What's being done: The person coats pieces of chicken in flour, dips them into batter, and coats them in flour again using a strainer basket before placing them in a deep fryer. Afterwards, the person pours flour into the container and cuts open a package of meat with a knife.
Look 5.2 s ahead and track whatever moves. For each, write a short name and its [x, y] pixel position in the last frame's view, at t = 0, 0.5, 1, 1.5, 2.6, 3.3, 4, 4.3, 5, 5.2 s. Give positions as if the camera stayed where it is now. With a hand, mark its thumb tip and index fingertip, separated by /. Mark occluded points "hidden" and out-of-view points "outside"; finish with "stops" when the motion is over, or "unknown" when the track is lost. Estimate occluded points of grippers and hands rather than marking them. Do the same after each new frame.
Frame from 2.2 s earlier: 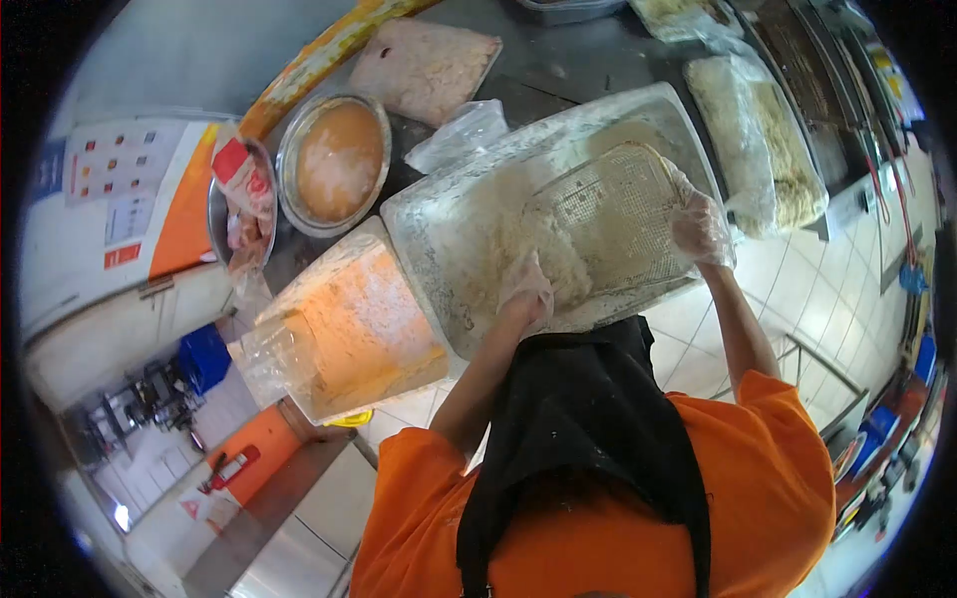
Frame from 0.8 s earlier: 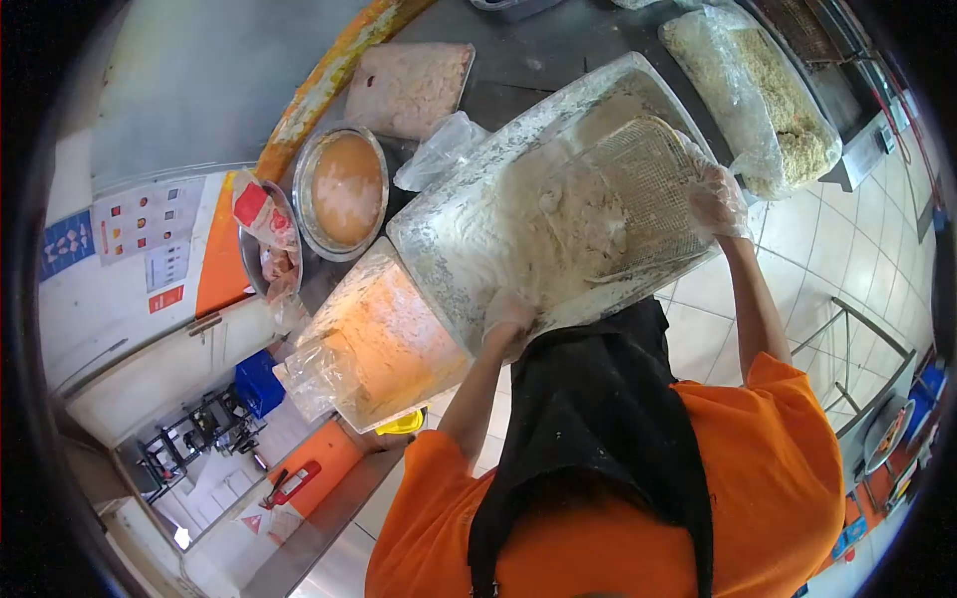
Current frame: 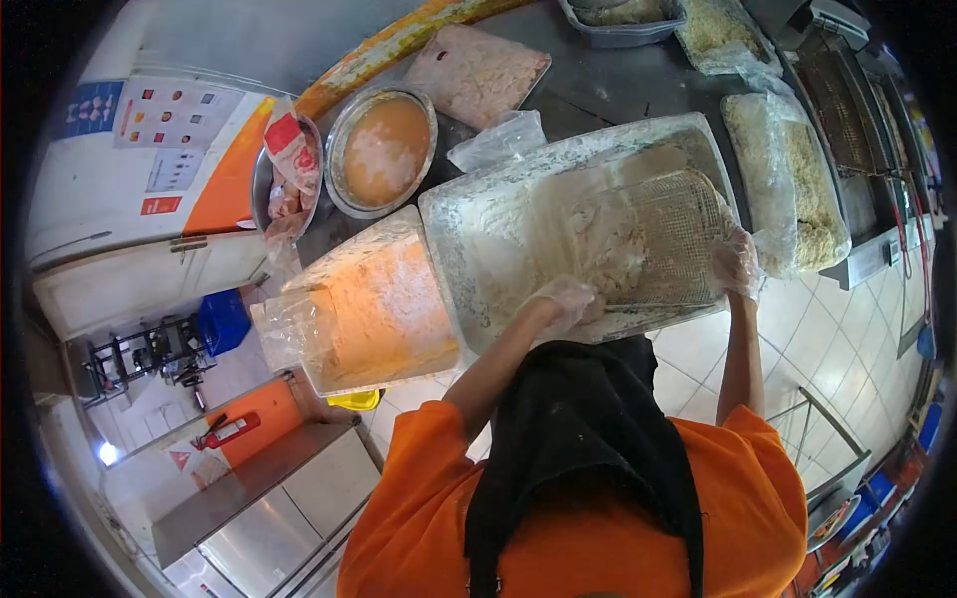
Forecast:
rectangular wire mesh basket: [649, 242] [630, 241] [580, 235] [601, 231] [588, 188] [295, 173] [239, 221] [229, 219] [256, 159] [271, 163]
batch of small chicken pieces: [606, 247] [595, 235] [563, 235] [578, 235] [607, 182] [421, 97] [382, 139] [386, 149] stops
left hand: [587, 300]/[584, 304] [555, 248]/[558, 241] [514, 260]/[496, 243] [499, 248]/[522, 242] [448, 268]/[477, 256] [475, 311]/[472, 308] [470, 311]/[465, 315] [463, 314]/[457, 318] [475, 307]/[477, 305] [482, 310]/[482, 305]
right hand: [718, 239]/[719, 222] [701, 239]/[697, 207] [656, 214]/[652, 208] [656, 211]/[654, 201] [678, 131]/[667, 127] [329, 84]/[344, 61] [236, 154]/[245, 142] [239, 113]/[249, 100] [336, 67]/[320, 54] [407, 10]/outside

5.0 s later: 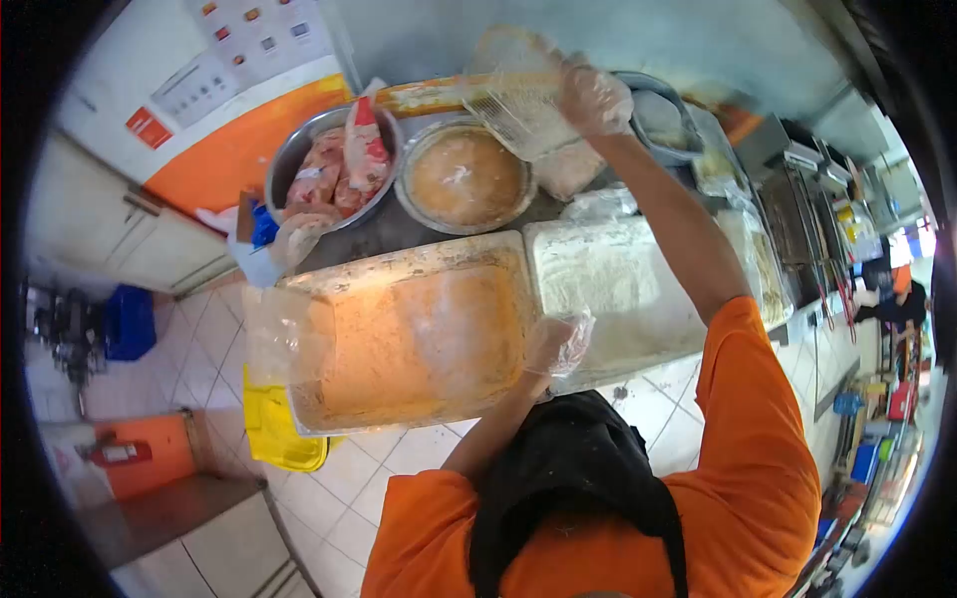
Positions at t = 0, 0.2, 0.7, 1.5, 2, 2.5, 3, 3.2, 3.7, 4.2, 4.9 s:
rectangular wire mesh basket: [520, 93] [603, 110] [711, 266] [693, 271] stops
batch of small chicken pieces: [464, 176] [464, 176] [464, 176] [464, 176] [476, 177] [469, 179] [466, 171] [477, 153] [462, 147] [467, 170] [453, 155]
round metal mesh strainer: [464, 176] [464, 176] [464, 176] [467, 178] [472, 177] [460, 173] [470, 162] [483, 146] [456, 126] [450, 148] [450, 157]
left hand: [586, 328]/[585, 328] [585, 334]/[584, 330] [571, 345]/[578, 325] [580, 330]/[579, 315] [577, 326]/[570, 328] [579, 320]/[573, 325] [585, 326]/[580, 324] [580, 329]/[575, 326] stops
right hand: [576, 82]/[577, 65] [676, 94]/[672, 63] [750, 258]/[756, 242] [505, 139]/[507, 137] [505, 138]/[505, 129] [516, 131]/[512, 127] [518, 157]/[520, 160] [534, 173]/[535, 169] [483, 151]/[474, 148] [483, 182]/[484, 180] [480, 183]/[473, 170]

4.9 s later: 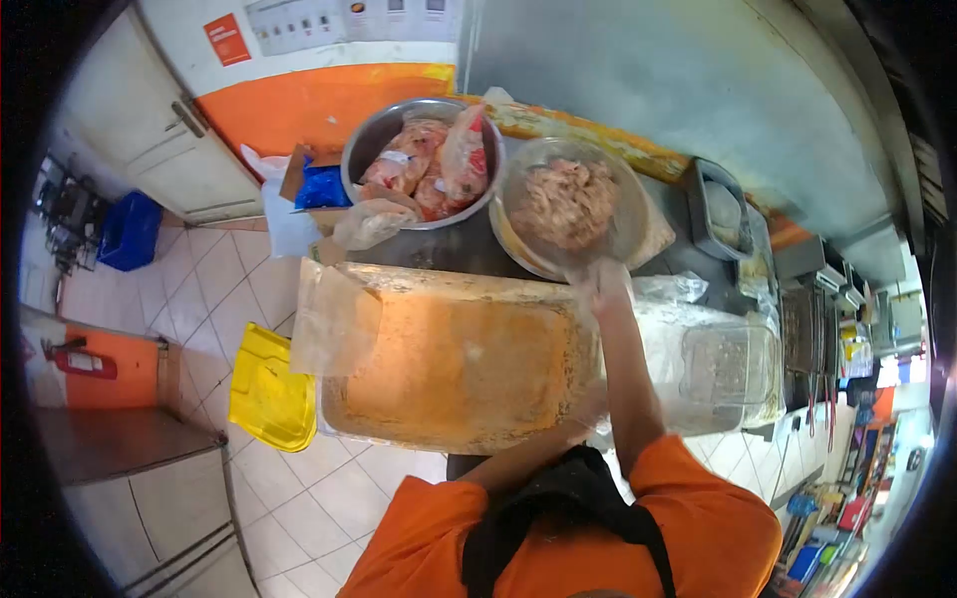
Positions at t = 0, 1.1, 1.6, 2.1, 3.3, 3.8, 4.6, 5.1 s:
batch of small chicken pieces: [567, 202] [717, 96] [623, 206] [736, 356] [637, 377] [637, 377] [637, 377] [633, 388]
round metal mesh strainer: [571, 206] [727, 108] [626, 195] [730, 359] [723, 347] [589, 216] [559, 222] [559, 222]
left hand: [626, 399]/[622, 398] [631, 396]/[618, 400] [617, 402]/[611, 397] [627, 405]/[627, 399] [635, 396]/[623, 401] [638, 399]/[627, 401] [655, 356]/[652, 344] [634, 352]/[621, 343]
right hand: [594, 243]/[589, 228] [734, 200]/[753, 182] [663, 255]/[655, 247] [772, 332]/[770, 315] [764, 300]/[757, 278] [638, 202]/[641, 194] [682, 367]/[680, 365] [676, 362]/[671, 351]

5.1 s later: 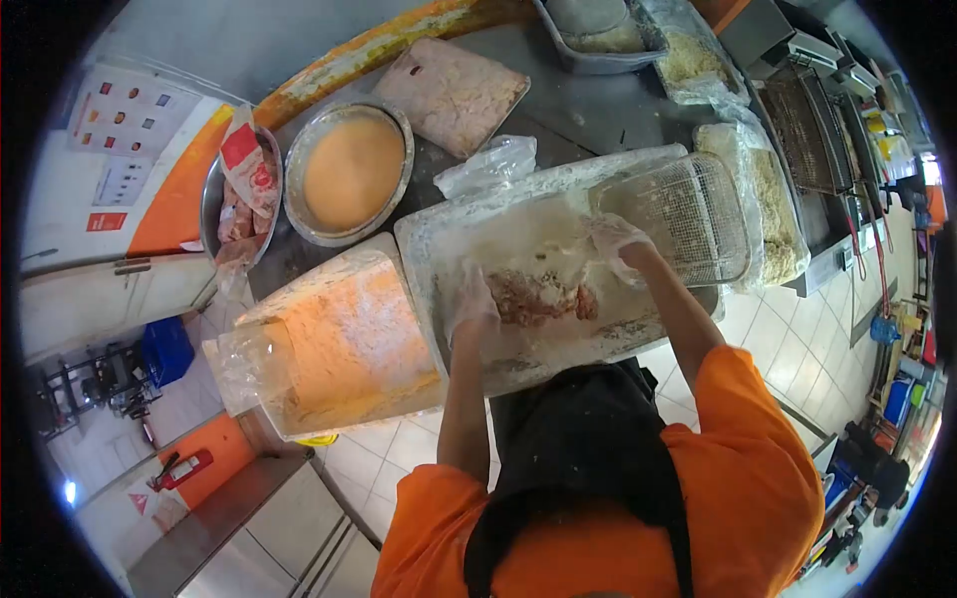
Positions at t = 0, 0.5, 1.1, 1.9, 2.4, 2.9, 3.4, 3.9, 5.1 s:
batch of small chicken pieces: [538, 296] [532, 290] [534, 291] [534, 278] [537, 287] [528, 285] [536, 283] [526, 273] [528, 279]
left hand: [492, 266]/[481, 257] [480, 249]/[465, 240] [517, 261]/[506, 253] [468, 236]/[483, 237] [489, 252]/[488, 242] [530, 296]/[522, 290] [499, 298]/[493, 296] [504, 271]/[500, 265] [522, 269]/[501, 243]
right hand: [585, 245]/[579, 229] [573, 219]/[565, 209] [540, 277]/[523, 259] [534, 238]/[519, 223] [520, 235]/[523, 230] [543, 292]/[540, 299] [577, 275]/[564, 257] [551, 257]/[540, 237] [538, 249]/[536, 233]

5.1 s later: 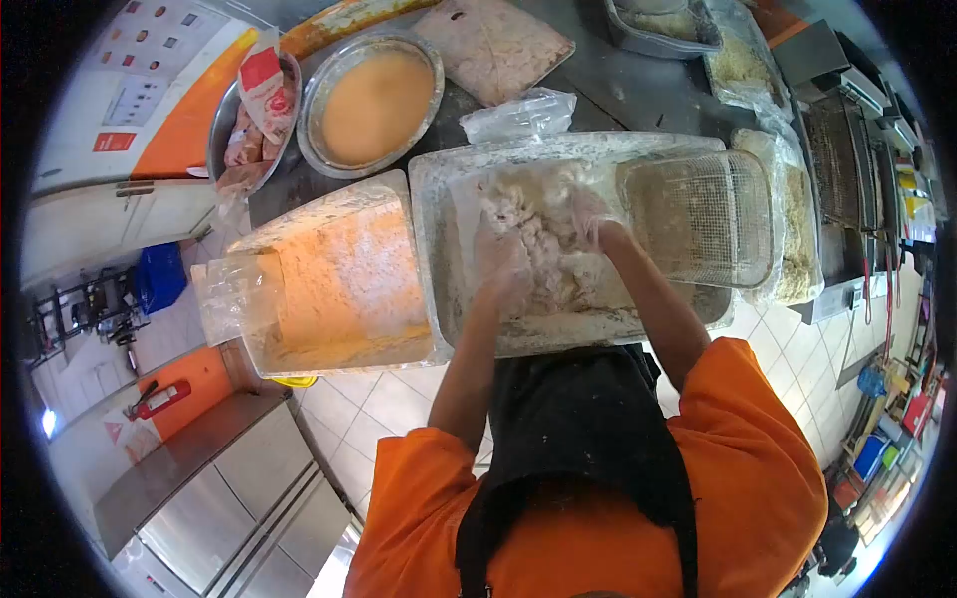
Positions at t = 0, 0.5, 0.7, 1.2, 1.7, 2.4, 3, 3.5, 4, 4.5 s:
batch of small chicken pieces: [541, 242] [545, 257] [545, 269] [546, 243] [543, 241] [540, 256] [528, 244] [533, 239] [519, 228] [524, 221]
left hand: [539, 229]/[521, 198] [517, 184]/[503, 180] [501, 239]/[491, 234] [539, 219]/[529, 207] [501, 189]/[483, 187] [517, 241]/[512, 236] [511, 252]/[509, 244] [501, 248]/[501, 238] [518, 232]/[526, 223] [495, 228]/[520, 217]
right hand: [557, 213]/[557, 197] [527, 189]/[524, 177] [579, 226]/[570, 192] [559, 225]/[550, 208] [548, 190]/[537, 168] [537, 236]/[524, 223] [549, 270]/[543, 258] [574, 226]/[569, 214] [543, 250]/[537, 243] [519, 240]/[514, 234]

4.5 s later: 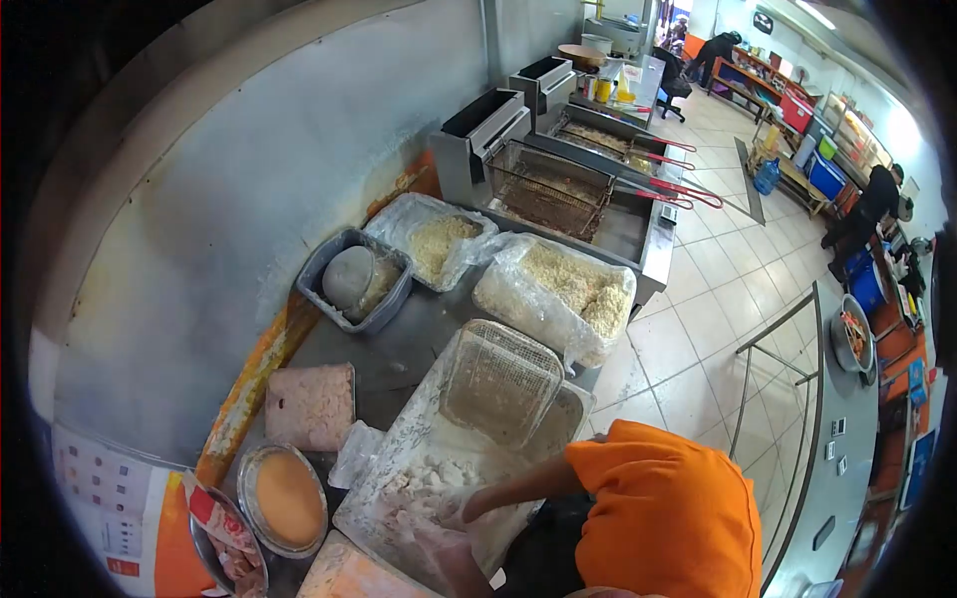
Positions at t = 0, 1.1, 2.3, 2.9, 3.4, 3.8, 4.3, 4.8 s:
batch of small chicken pieces: [426, 496] [448, 504] [424, 507] [437, 511] [436, 517] [433, 514] stops
right hand: [436, 509]/[433, 507] [420, 476]/[413, 471] [421, 500]/[417, 495] [422, 496]/[417, 487] [419, 501]/[410, 493] [427, 504]/[418, 497] [428, 503]/[418, 495] [425, 515]/[414, 507]

